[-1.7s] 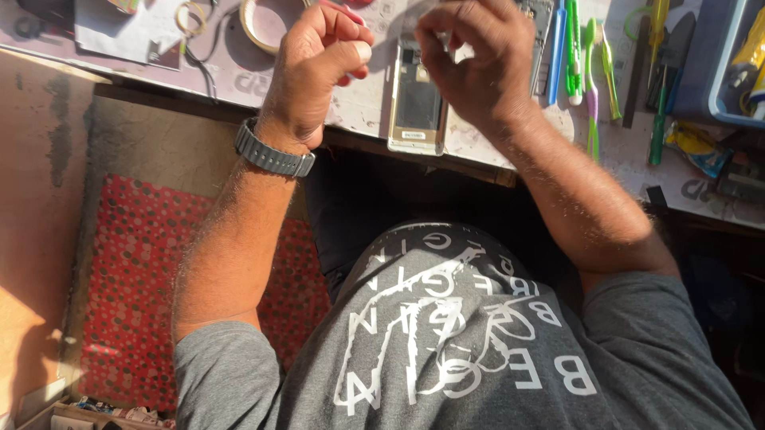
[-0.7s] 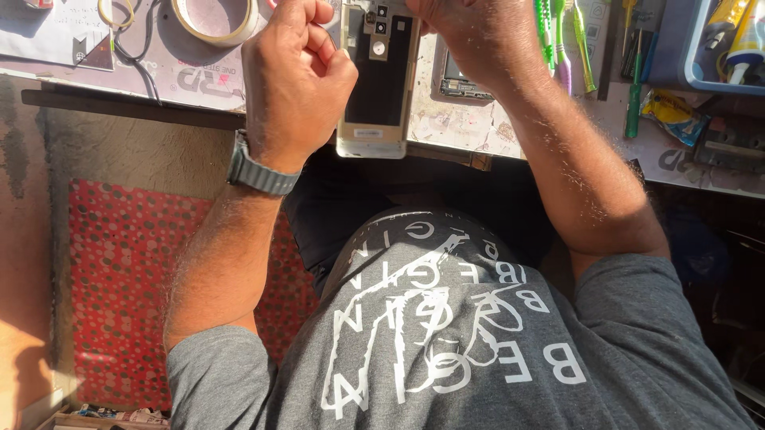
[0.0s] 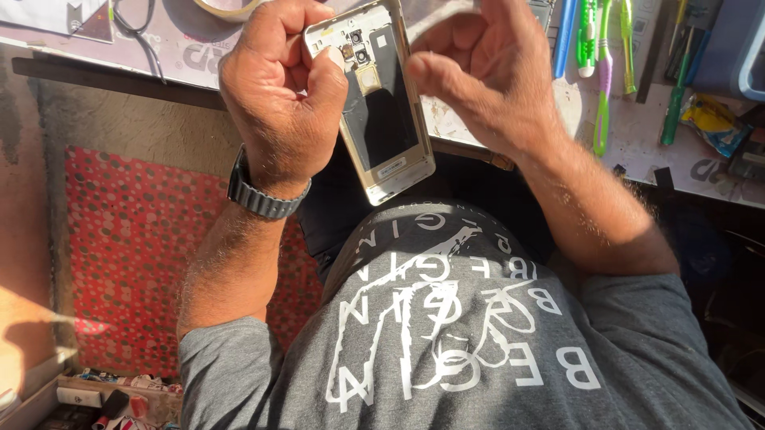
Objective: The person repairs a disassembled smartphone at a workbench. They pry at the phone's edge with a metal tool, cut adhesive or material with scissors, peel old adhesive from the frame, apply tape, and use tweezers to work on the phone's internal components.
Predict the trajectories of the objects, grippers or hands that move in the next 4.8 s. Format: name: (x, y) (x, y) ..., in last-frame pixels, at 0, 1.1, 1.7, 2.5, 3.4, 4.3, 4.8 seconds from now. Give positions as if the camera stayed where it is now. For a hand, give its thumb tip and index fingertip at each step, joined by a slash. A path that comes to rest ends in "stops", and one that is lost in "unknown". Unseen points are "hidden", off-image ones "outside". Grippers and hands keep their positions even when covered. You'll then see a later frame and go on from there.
phone back cover: (374, 102) (393, 98) (400, 114) (411, 139) (419, 149) (418, 143) (422, 143)
left hand: (329, 48)/(328, 26) (348, 73)/(341, 50) (369, 122)/(360, 28) (402, 152)/(384, 71) (418, 163)/(401, 87) stops
right hand: (420, 69)/(435, 19) (430, 118)/(495, 55) (433, 107)/(454, 33) (421, 112)/(437, 52) (424, 115)/(437, 64) (457, 101)/(452, 105) (439, 106)/(433, 111)

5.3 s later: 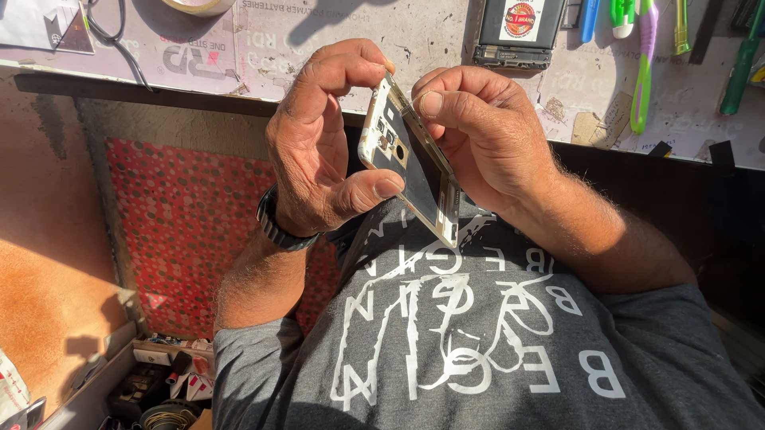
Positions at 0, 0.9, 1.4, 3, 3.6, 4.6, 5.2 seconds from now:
phone back cover: (410, 158) (411, 166) (415, 166) (375, 87) (387, 62) (375, 64) (369, 57)
metal tweezers: hidden hidden hidden hidden (477, 80) (494, 98) (482, 40)
left hand: (398, 191)/(372, 86) (401, 205)/(377, 89) (407, 205)/(381, 94) (340, 67)/outside (349, 35)/outside (347, 34)/outside (330, 39)/outside
right hand: (431, 100)/(428, 106) (420, 117)/(421, 113) (418, 121)/(424, 112) unknown

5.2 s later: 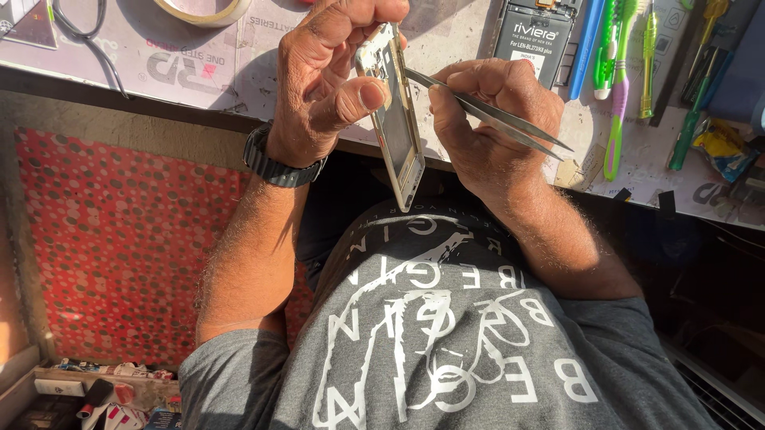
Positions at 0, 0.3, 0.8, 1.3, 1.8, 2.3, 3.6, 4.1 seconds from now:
left hand: (369, 105)/(392, 14) (375, 107)/(398, 16) (379, 121)/(401, 21) (379, 129)/(403, 28) (388, 126)/(410, 27) (388, 120)/(410, 21) (387, 116)/(403, 23) (386, 117)/(403, 23)
right hand: (434, 84)/(464, 85) (424, 79)/(454, 85) stops

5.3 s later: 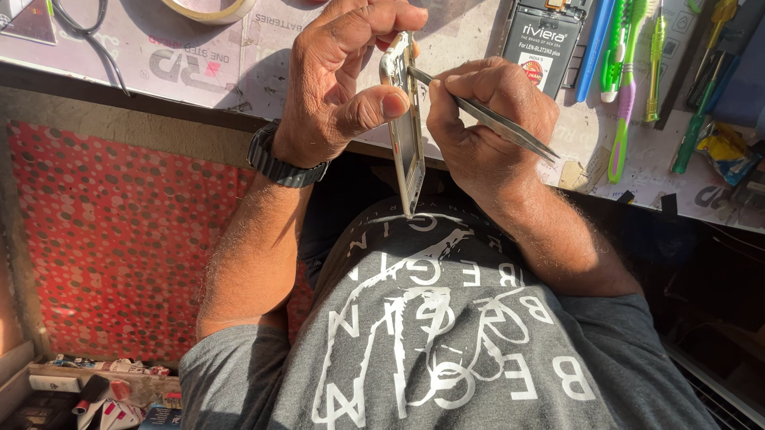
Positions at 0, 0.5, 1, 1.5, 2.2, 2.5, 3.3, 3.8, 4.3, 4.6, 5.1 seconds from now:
metal tweezers: (483, 113) (491, 115) (494, 107) (505, 93) (497, 92) (497, 94) (489, 100) (492, 103) (488, 108) (498, 122) (504, 110)
right hand: (432, 81)/(459, 90) (440, 78)/(469, 92) (442, 72)/(469, 84) (446, 70)/(473, 81) (439, 68)/(466, 74) (438, 70)/(468, 78) (435, 72)/(464, 81) (438, 73)/(465, 84) (433, 77)/(461, 87) (444, 83)/(474, 92) (444, 75)/(468, 83)

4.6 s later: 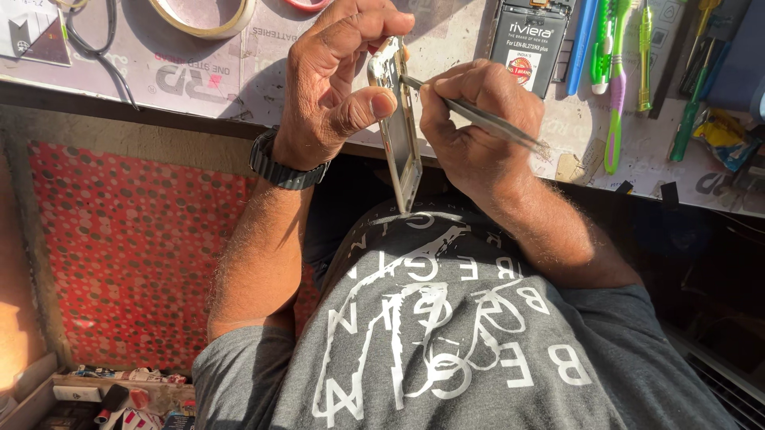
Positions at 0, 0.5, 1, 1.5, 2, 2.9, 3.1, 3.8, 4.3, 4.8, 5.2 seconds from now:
phone back cover: (398, 125) (397, 124) (396, 122) (396, 120) (391, 122) (394, 121) (394, 120) (346, 134) (307, 162) (258, 212) (319, 193)
metal tweezers: (473, 113) (479, 102) (480, 93) (473, 94) (469, 97) (480, 92) (484, 94) (485, 162) (493, 166) stops
red-handled scissors: (308, 5) (308, 5) (308, 5) (308, 5) (308, 5) (308, 5) (308, 5) (308, 5) (308, 5) (372, 96) (425, 173)
left hand: (387, 117)/(402, 33) (382, 114)/(398, 31) (383, 111)/(397, 29) (383, 111)/(398, 30) (380, 111)/(396, 28) (383, 112)/(397, 33) (376, 108)/(397, 27) (294, 124)/(330, 33) (237, 159)/(247, 85) (149, 202)/(232, 121) (248, 188)/(299, 99)
right hand: (428, 82)/(454, 89) (428, 75)/(449, 81) (430, 68)/(452, 74) (424, 68)/(447, 77) (420, 74)/(444, 81) (429, 67)/(451, 72) (432, 78)/(455, 79) (498, 182)/(508, 165) unknown

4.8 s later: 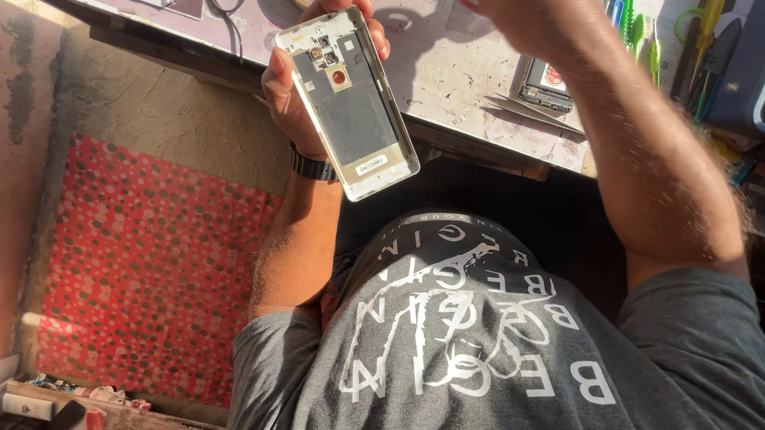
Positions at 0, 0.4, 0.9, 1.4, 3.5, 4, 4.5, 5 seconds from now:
phone back cover: (349, 103) (400, 102) (436, 109) (441, 108) (426, 110) (444, 97) (445, 93) (453, 98)
red-handled scissors: (453, 58) (497, 117) (487, 130) (495, 119) hidden (540, 16) stops
left hand: (268, 63)/(349, 12) (351, 70)/(399, 15) (389, 79)/(429, 29) (394, 74)/(429, 28) (374, 49)/(409, 45) (391, 43)/(432, 46) (399, 36)/(440, 62) (400, 56)/(427, 37)
right hand: (460, 8)/outside (482, 182)/(491, 119) (476, 177)/(492, 134) (480, 169)/(496, 126) outside/(497, 5) (463, 135)/(484, 88) (458, 142)/(480, 107) (480, 124)/(487, 101)

